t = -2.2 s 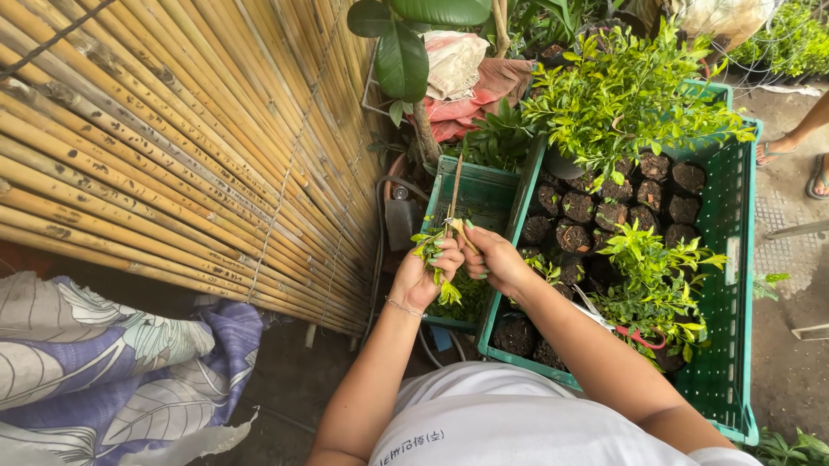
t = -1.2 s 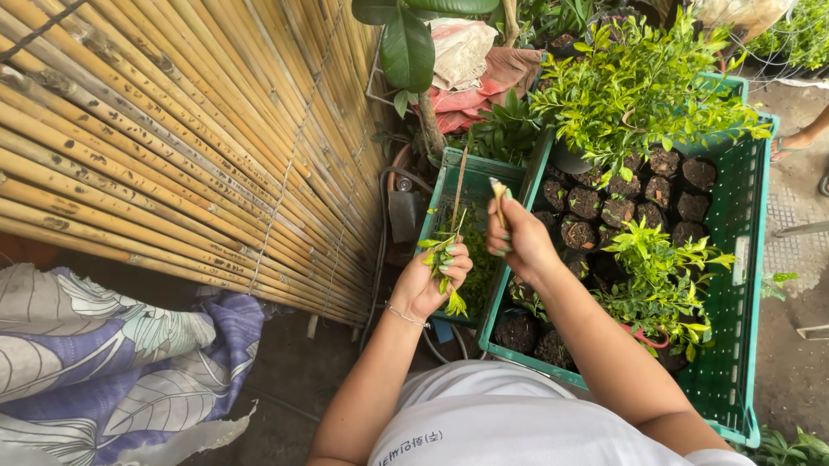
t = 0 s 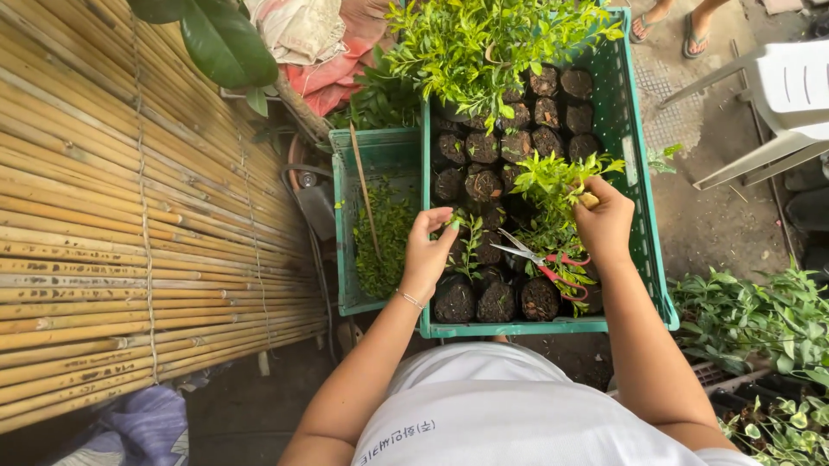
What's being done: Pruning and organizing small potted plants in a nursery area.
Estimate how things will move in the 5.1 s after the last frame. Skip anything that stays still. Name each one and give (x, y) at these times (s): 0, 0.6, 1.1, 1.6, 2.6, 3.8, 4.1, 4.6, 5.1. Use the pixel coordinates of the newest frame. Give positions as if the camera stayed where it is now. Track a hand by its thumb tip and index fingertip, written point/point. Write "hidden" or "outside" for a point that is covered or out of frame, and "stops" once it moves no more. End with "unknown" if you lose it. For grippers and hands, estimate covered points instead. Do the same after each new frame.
small yellow-handled knife: (588, 199) (548, 205) (543, 208) (564, 211) (442, 212) (373, 204) (360, 240) (351, 239) (348, 242)
small leafy sprig: (469, 246) (469, 246) (465, 228) (456, 222) (392, 230) (333, 254) (333, 253) (330, 256) (322, 252)
left hand: (456, 228)/(451, 214) (393, 222)/(380, 212) (472, 255)/(482, 251) (464, 262)/(467, 261) (404, 238)/(388, 216) (341, 232)/(349, 231) (342, 235)/(346, 238) (340, 241)/(342, 244) (334, 242)/(338, 246)
right hand: (572, 193)/(576, 186) (545, 203)/(546, 193) (540, 209)/(539, 203) (554, 208)/(563, 184) (415, 224)/(415, 223) (371, 218)/(364, 222) (359, 227)/(360, 250) (349, 226)/(355, 249) (349, 230)/(357, 251)

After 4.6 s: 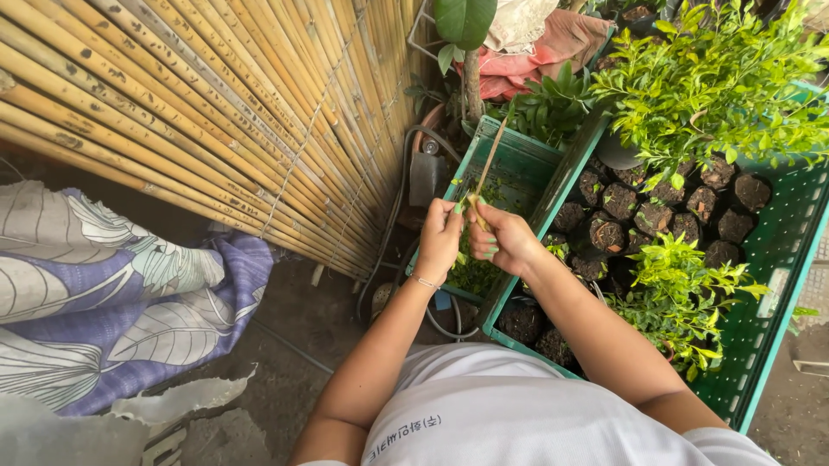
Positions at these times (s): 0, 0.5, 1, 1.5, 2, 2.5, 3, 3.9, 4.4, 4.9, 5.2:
small yellow-handled knife: (477, 211) (475, 211) (487, 206) (475, 214) (494, 194) (482, 215) (479, 214) (521, 233) (673, 260) (760, 299) (713, 262)
small leafy sprig: (460, 214) (457, 206) (461, 217) (461, 236) (466, 241) (462, 237) (457, 220) (490, 226) (667, 238) (746, 271) (700, 247)
left hand: (459, 208)/(458, 213) (455, 207)/(455, 212) (456, 209)/(460, 212) (455, 208)/(465, 207) (461, 214)/(471, 219) (459, 206)/(462, 213) (467, 214)/(462, 212) (476, 206)/(478, 203) (589, 252)/(591, 235) (651, 295)/(666, 251) (650, 287)/(663, 263)
right hand: (481, 199)/(476, 221) (481, 202)/(479, 223) (493, 196)/(490, 217) (478, 208)/(474, 226) (498, 186)/(492, 205) (487, 209)/(485, 220) (482, 206)/(483, 219) (498, 226)/(501, 204) (656, 237)/(670, 226) (733, 276)/(746, 266) (702, 254)/(702, 240)

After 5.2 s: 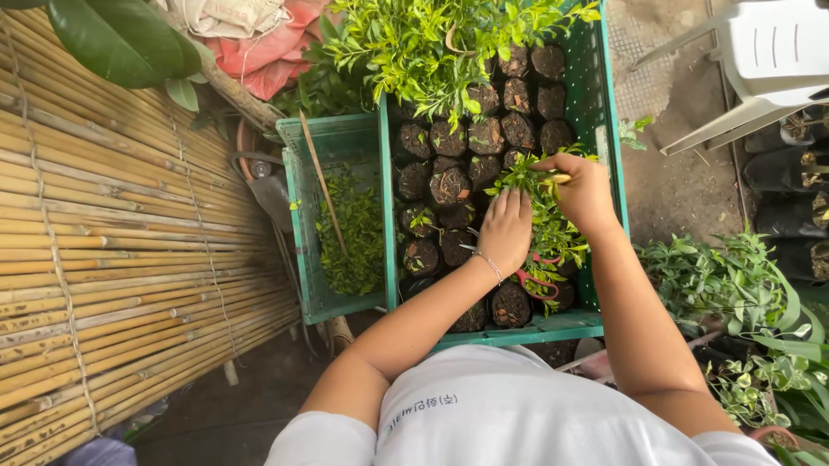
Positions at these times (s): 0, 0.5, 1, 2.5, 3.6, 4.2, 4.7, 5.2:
small yellow-handled knife: (557, 179) (521, 184) (505, 182) (502, 234) (589, 211) (508, 240) (526, 234) (593, 205)
small leafy sprig: (538, 175) (515, 181) (505, 187) hidden hidden hidden hidden hidden
bunch of green leafy branches: (551, 243) (551, 243) (551, 243) (551, 243) (495, 284) (460, 285) (469, 314) (519, 270)
left hand: (523, 221)/(523, 192) (526, 226)/(526, 199) (534, 238)/(527, 207) (425, 271)/(432, 253) (469, 278)/(464, 241) (427, 290)/(422, 271) (421, 306)/(418, 298) (381, 263)/(369, 244)
right hand: (545, 176)/(538, 163) (523, 181)/(515, 173) (513, 183)/(505, 179) (509, 235)/(507, 233) (548, 205)/(551, 199) (470, 246)/(470, 232) (490, 254)/(482, 249) (548, 212)/(543, 205)

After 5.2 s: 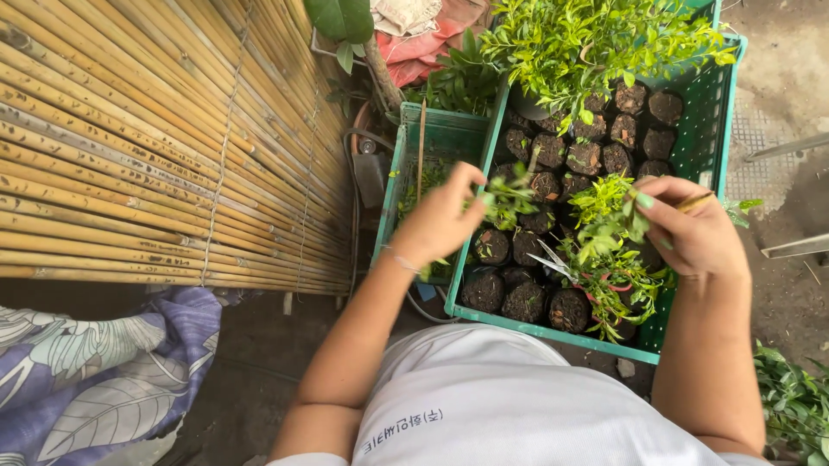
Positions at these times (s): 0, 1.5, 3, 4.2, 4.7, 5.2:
small yellow-handled knife: (693, 202) (428, 162) (408, 191) (408, 204) (424, 169) (399, 210)
bunch of green leafy branches: (609, 236) (570, 279) stops
long-stemmed leafy cutting: (506, 197) (384, 206) (386, 209) (384, 212) (386, 217) (392, 247)
left hand: (485, 200)/(477, 185) (377, 220)/(373, 224) (381, 208)/(383, 207) (386, 216)/(385, 213) (386, 220)/(387, 217) (381, 215)/(394, 218)
right hand: (646, 202)/(642, 195) (406, 175)/(404, 173) (411, 201)/(403, 207) (413, 194)/(410, 215) (428, 161)/(424, 177) (403, 199)/(400, 219)

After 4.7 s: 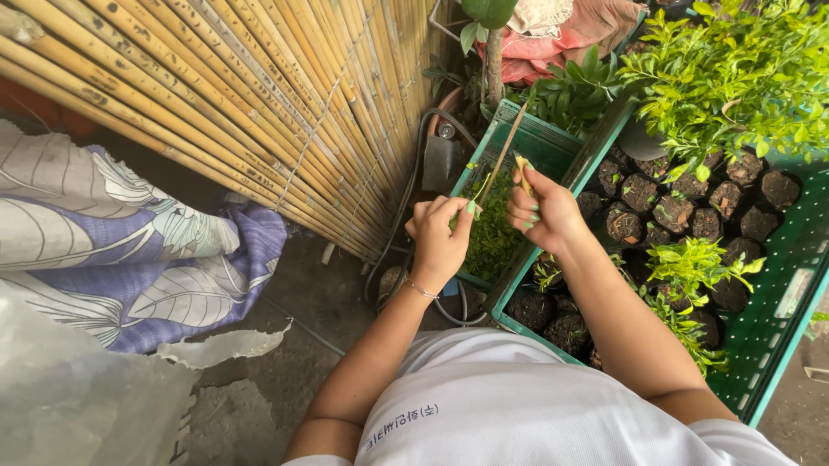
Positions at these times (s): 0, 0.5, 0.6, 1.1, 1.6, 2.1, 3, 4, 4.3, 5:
small yellow-handled knife: (522, 173) (493, 204) (494, 204) (505, 198) (499, 196) (521, 188) (500, 210) (522, 182) (503, 218) (507, 197)
long-stemmed leafy cutting: (471, 207) (469, 237) (469, 239) (472, 236) (473, 234) (473, 245) (479, 246) (480, 255) (469, 257) (463, 255)
left hand: (472, 210)/(473, 208) (469, 203)/(480, 210) (470, 204)/(481, 209) (467, 213)/(477, 212) (471, 213)/(479, 211) (475, 216)/(484, 211) (479, 219)/(487, 219) (479, 223)/(488, 222) (481, 217)/(492, 219) (473, 220)/(482, 224)
right hand: (529, 167)/(520, 181) (500, 195)/(490, 213) (501, 195)/(491, 213) (514, 191)/(507, 210) (505, 188)/(497, 207) (530, 181)/(519, 196) (507, 206)/(501, 216) (528, 177)/(522, 192) (508, 209)/(498, 222) (513, 187)/(507, 201)

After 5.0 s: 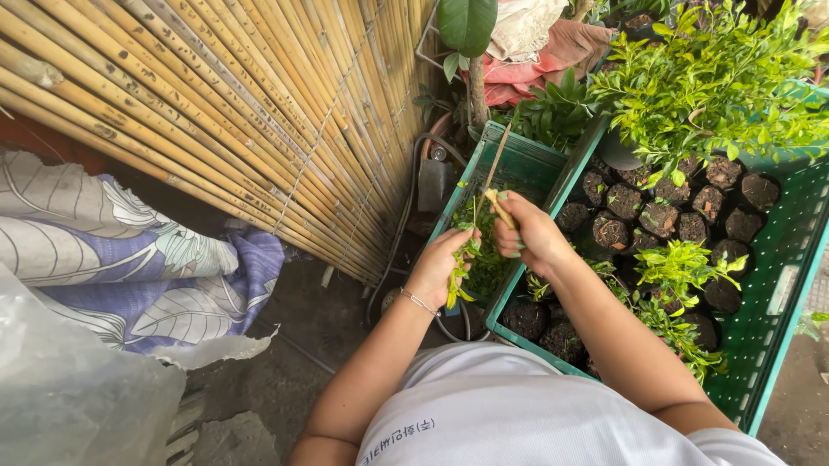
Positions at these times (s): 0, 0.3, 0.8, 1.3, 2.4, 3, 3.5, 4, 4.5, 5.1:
small yellow-handled knife: (499, 208) (495, 221) (495, 198) hidden (711, 243) (704, 242) (686, 245) (677, 245) (728, 277) (670, 288)
long-stemmed leafy cutting: (460, 267) (462, 267) (462, 262) (540, 239) (709, 229) (701, 228) (673, 240) (661, 242) (666, 247) (666, 247)
left hand: (468, 232)/(477, 236) (470, 230)/(479, 233) (467, 229)/(477, 230) (510, 225)/(513, 221) (649, 304)/(665, 261) (644, 295)/(662, 267) (644, 302)/(662, 263) (642, 303)/(657, 263) (588, 215)/(600, 187) (571, 218)/(574, 180)
right hand: (503, 199)/(499, 212) (497, 212)/(491, 229) (499, 193)/(492, 203) (528, 249)/(539, 235) (693, 236)/(704, 240) (688, 237)/(695, 239) (666, 250)/(679, 246) (655, 247)/(668, 243) (718, 269)/(725, 261) (653, 286)/(647, 282)

